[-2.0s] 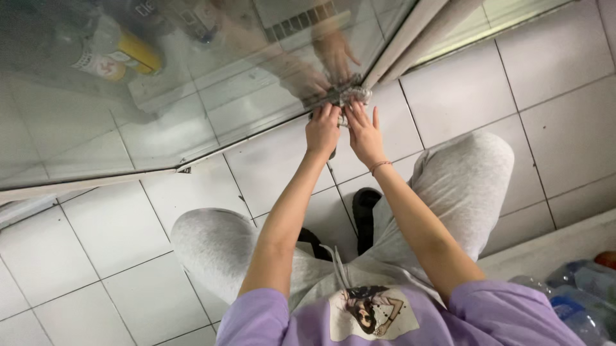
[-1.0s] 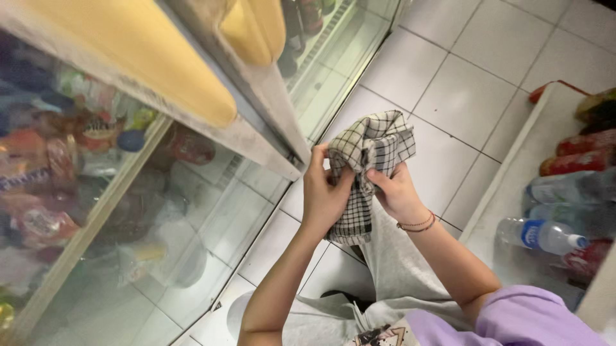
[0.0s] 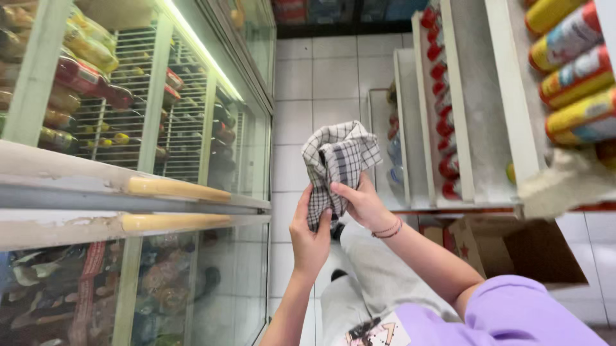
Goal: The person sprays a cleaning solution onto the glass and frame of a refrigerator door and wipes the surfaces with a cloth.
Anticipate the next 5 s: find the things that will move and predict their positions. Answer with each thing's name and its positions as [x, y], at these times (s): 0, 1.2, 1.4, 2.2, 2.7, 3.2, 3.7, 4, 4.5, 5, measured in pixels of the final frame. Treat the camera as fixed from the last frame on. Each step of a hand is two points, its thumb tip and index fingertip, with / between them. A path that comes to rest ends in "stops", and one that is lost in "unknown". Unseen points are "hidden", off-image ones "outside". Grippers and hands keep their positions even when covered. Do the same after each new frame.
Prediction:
black and white checkered cloth: [339, 163] [604, 258] outside outside outside outside outside outside [403, 194] [359, 64]
olive green cloth: [566, 183] outside outside outside outside outside outside outside [385, 256] [349, 111]
green spray bottle: hidden hidden hidden outside outside outside outside outside [354, 242] [239, 99]
left hand: [327, 209]/[311, 184] [564, 226]/[566, 210] [589, 268]/[614, 250] outside outside outside outside outside [361, 203]/[383, 190] [227, 71]/[233, 68]
right hand: [335, 184]/[332, 166] [598, 256]/[596, 244] [602, 252]/[590, 233] outside outside outside outside outside [407, 240]/[390, 207] [369, 101]/[357, 94]

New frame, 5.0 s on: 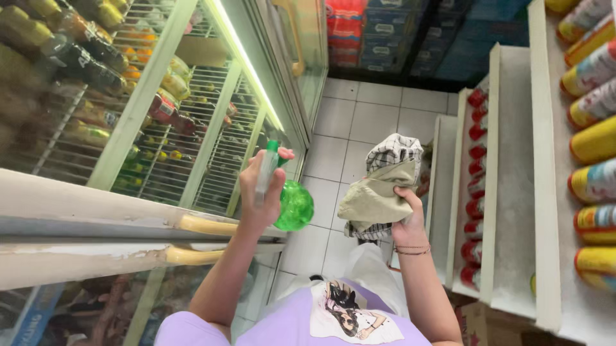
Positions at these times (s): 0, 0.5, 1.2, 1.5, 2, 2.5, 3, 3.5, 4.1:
black and white checkered cloth: [395, 154] [316, 57] outside outside outside outside outside outside outside
olive green cloth: [377, 197] [322, 107] [239, 9] outside outside outside outside [302, 4] [307, 18]
green spray bottle: [287, 197] [232, 123] outside outside outside outside [319, 27] [326, 79] [346, 118]
left hand: [282, 170]/[286, 158] [232, 124]/[184, 125] outside outside outside [247, 7]/[234, 21] [301, 24]/[283, 30] [304, 80]/[297, 89] [328, 108]/[318, 117]
right hand: [398, 189]/[388, 177] [335, 87]/[324, 77] [254, 24]/outside outside outside outside outside outside outside

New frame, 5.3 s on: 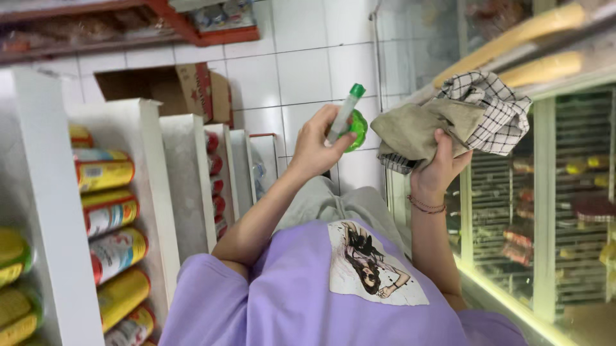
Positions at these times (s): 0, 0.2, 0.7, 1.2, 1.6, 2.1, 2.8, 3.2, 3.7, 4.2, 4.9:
black and white checkered cloth: [491, 111] [432, 51] [290, 65] [247, 120] [232, 144] [226, 162] [224, 156] [207, 162] [206, 166] [202, 165] [202, 171]
olive green cloth: [424, 130] [387, 92] [297, 109] [273, 148] [267, 165] [259, 179] [242, 222] [257, 216] [251, 210] [252, 200] [325, 167]
green spray bottle: [348, 125] [306, 130] [231, 191] [204, 218] [200, 230] [196, 238] stops
left hand: [352, 134]/[349, 120] [317, 137]/[309, 123] [223, 238]/[225, 225] [223, 252]/[221, 243] [216, 252]/[226, 234] [248, 228]/[243, 225] [235, 252]/[234, 237] [234, 240]/[238, 219] [222, 227]/[233, 203] [218, 209]/[234, 189] [295, 183]/[286, 143]
right hand: [440, 133]/[462, 120] [403, 89]/[418, 76] [304, 97]/[304, 82] [274, 135]/[267, 119] [265, 152]/[256, 141] [259, 169]/[253, 158] [235, 133]/[225, 144] [224, 155]/[221, 155] [207, 162]/[211, 157] [221, 147]/[233, 160] [359, 152]/[364, 160]

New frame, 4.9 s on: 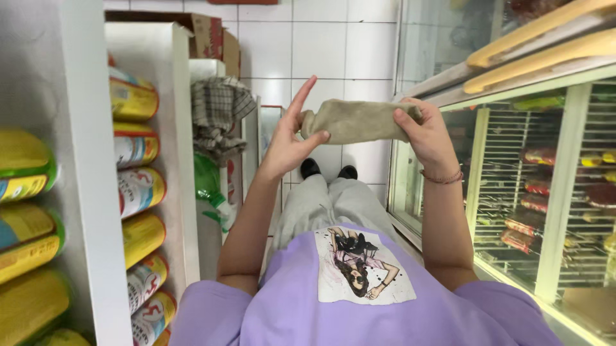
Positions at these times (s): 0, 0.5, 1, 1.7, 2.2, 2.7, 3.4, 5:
olive green cloth: [358, 122] [507, 156] outside outside hidden hidden hidden hidden
left hand: [325, 136]/[320, 91] [467, 129]/[477, 109] outside unknown
right hand: [395, 110]/[398, 120] [539, 169]/[536, 168] outside outside unknown

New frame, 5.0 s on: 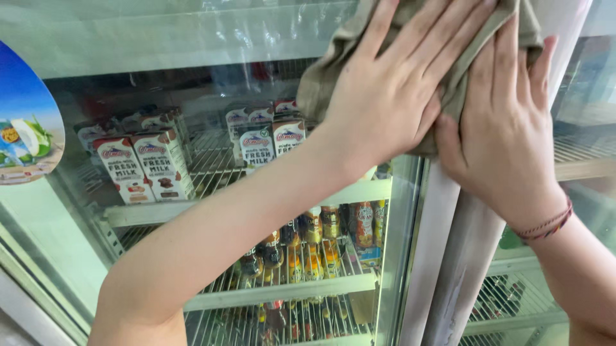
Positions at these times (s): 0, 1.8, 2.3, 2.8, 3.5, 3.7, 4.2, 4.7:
olive green cloth: [428, 62] [141, 125] [14, 50] outside [52, 177] [87, 186] [156, 192] [227, 298]
left hand: [436, 87]/[466, 13] [150, 165]/[143, 108] unknown
right hand: [450, 115]/[491, 43] [174, 185]/[185, 124] [54, 78]/[54, 59] outside [78, 217]/[82, 171] [111, 224]/[128, 179] [165, 231]/[183, 190] [240, 312]/[246, 279]

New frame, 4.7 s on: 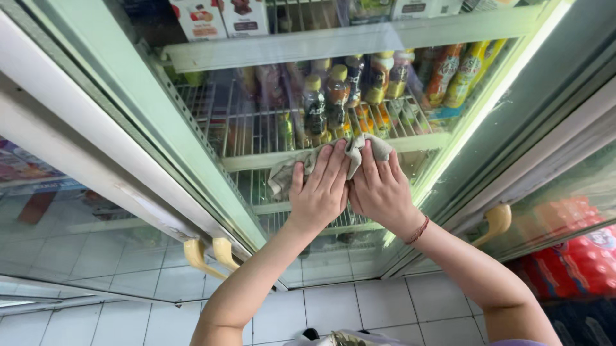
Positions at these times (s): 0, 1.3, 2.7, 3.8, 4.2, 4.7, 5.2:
olive green cloth: [337, 161] [419, 83] [435, 178] [339, 168] [301, 231] [251, 187] [282, 236]
left hand: [347, 169]/[348, 141] [529, 83]/[534, 42] [445, 193]/[452, 168] [333, 182]/[334, 156] [302, 242]/[302, 226] [256, 197]/[253, 172] [288, 248]/[284, 230]

